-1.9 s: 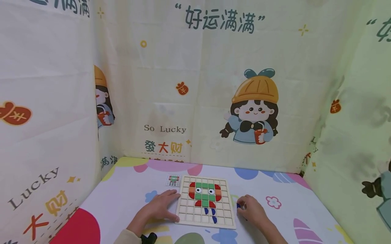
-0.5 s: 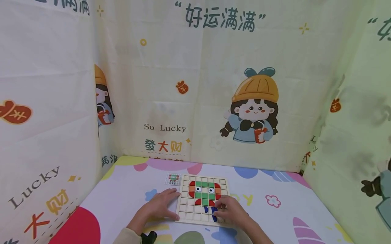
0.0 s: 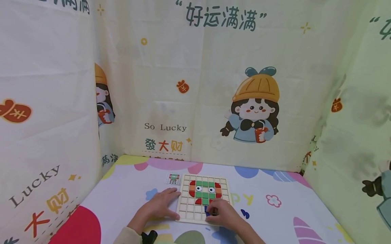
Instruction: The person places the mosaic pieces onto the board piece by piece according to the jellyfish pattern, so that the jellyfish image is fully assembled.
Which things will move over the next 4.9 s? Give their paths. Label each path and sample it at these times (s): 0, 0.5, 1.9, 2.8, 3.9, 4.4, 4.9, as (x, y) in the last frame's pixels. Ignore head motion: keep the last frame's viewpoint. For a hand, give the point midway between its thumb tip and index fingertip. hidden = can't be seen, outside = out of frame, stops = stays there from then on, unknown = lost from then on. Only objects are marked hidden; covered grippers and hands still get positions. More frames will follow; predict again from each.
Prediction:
blue mosaic piece: (243, 211) (243, 211) (243, 211) (243, 211) (237, 212) (233, 210) (217, 208)
right hand: (205, 221) (205, 221) (209, 209) (245, 217) (235, 218) (232, 215) (214, 212)

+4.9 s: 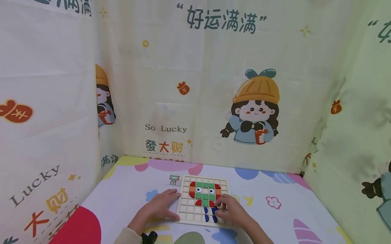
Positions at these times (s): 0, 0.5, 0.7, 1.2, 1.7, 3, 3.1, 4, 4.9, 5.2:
blue mosaic piece: (218, 209) (207, 209) (204, 209) (200, 209) stops
blue mosaic piece: (242, 214) (242, 214) (242, 214) (242, 214) (242, 214) (242, 214) (240, 214) (232, 211) (204, 214) (201, 215)
right hand: (214, 213) (203, 213) (201, 213) (196, 214) (195, 213) (240, 220) (240, 220) (231, 217) (201, 220) (197, 222)

